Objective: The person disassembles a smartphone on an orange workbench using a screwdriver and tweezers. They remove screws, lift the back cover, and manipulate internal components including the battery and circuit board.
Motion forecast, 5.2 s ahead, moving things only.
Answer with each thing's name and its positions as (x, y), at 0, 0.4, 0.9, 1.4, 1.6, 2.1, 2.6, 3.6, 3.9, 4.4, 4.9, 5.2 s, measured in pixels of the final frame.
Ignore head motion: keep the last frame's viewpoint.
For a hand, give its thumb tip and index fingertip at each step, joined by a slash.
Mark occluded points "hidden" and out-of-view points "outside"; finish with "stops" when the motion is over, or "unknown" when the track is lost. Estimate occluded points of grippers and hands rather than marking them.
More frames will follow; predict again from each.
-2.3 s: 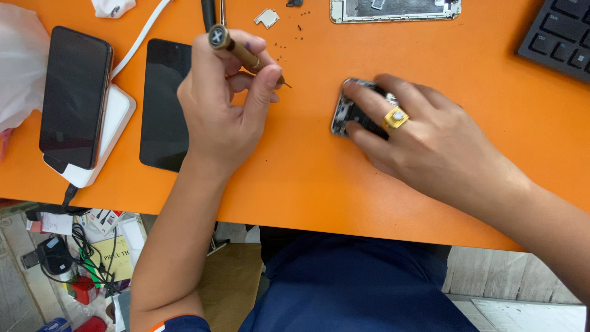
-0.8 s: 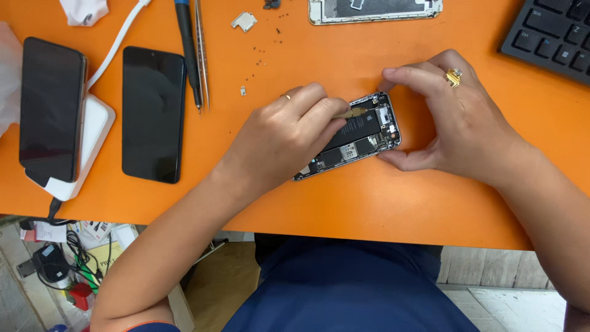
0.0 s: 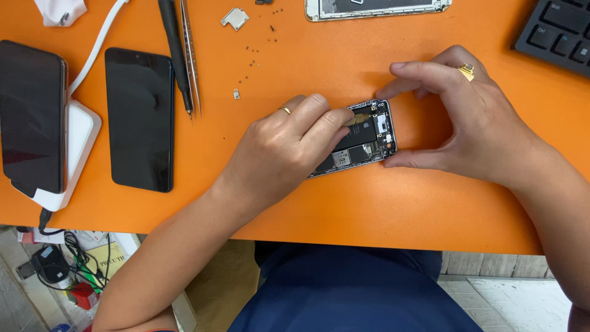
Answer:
left hand: (343, 123)/(338, 120) (342, 123)/(339, 123) (346, 121)/(345, 121) (350, 119)/(340, 121) (354, 122)/(343, 121) (345, 117)/(346, 126) (344, 119)/(354, 120) (324, 117)/(348, 121) (330, 118)/(350, 121) (351, 121)/(348, 120) (344, 117)/(346, 121) (352, 119)/(344, 124)
right hand: (381, 159)/(397, 70) (382, 162)/(395, 71) (380, 161)/(393, 72) (380, 161)/(391, 74) stops

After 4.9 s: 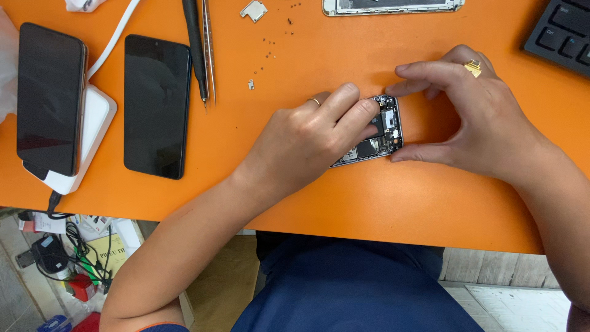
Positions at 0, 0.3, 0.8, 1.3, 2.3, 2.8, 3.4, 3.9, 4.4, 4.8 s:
gold precision screwdriver: hidden hidden hidden hidden hidden hidden (280, 80) (266, 82) (324, 104) (367, 119)
opened smartphone with exposed battery: (350, 141) (352, 143) (355, 140) (350, 139) (340, 135) (338, 137) (341, 135) (340, 135) (342, 136) (349, 133)
left hand: (356, 112)/(358, 115) (364, 113)/(356, 118) (358, 105)/(355, 119) (365, 113)/(355, 116) (258, 68)/(271, 42) (216, 110)/(256, 71) (279, 87)/(275, 72) (273, 73)/(264, 75) (310, 108)/(311, 102) (330, 109)/(339, 124)

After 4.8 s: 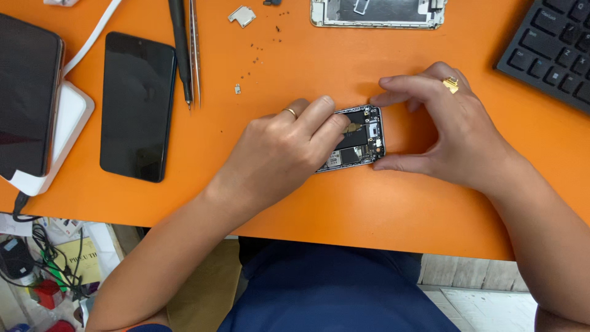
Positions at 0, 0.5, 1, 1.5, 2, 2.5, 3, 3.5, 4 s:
left hand: (314, 117)/(322, 132) (315, 117)/(325, 129) (317, 118)/(327, 133) (329, 117)/(333, 124) (341, 111)/(333, 122) (341, 112)/(334, 123) (339, 115)/(335, 122) (339, 117)/(334, 123) (342, 119)/(330, 127)

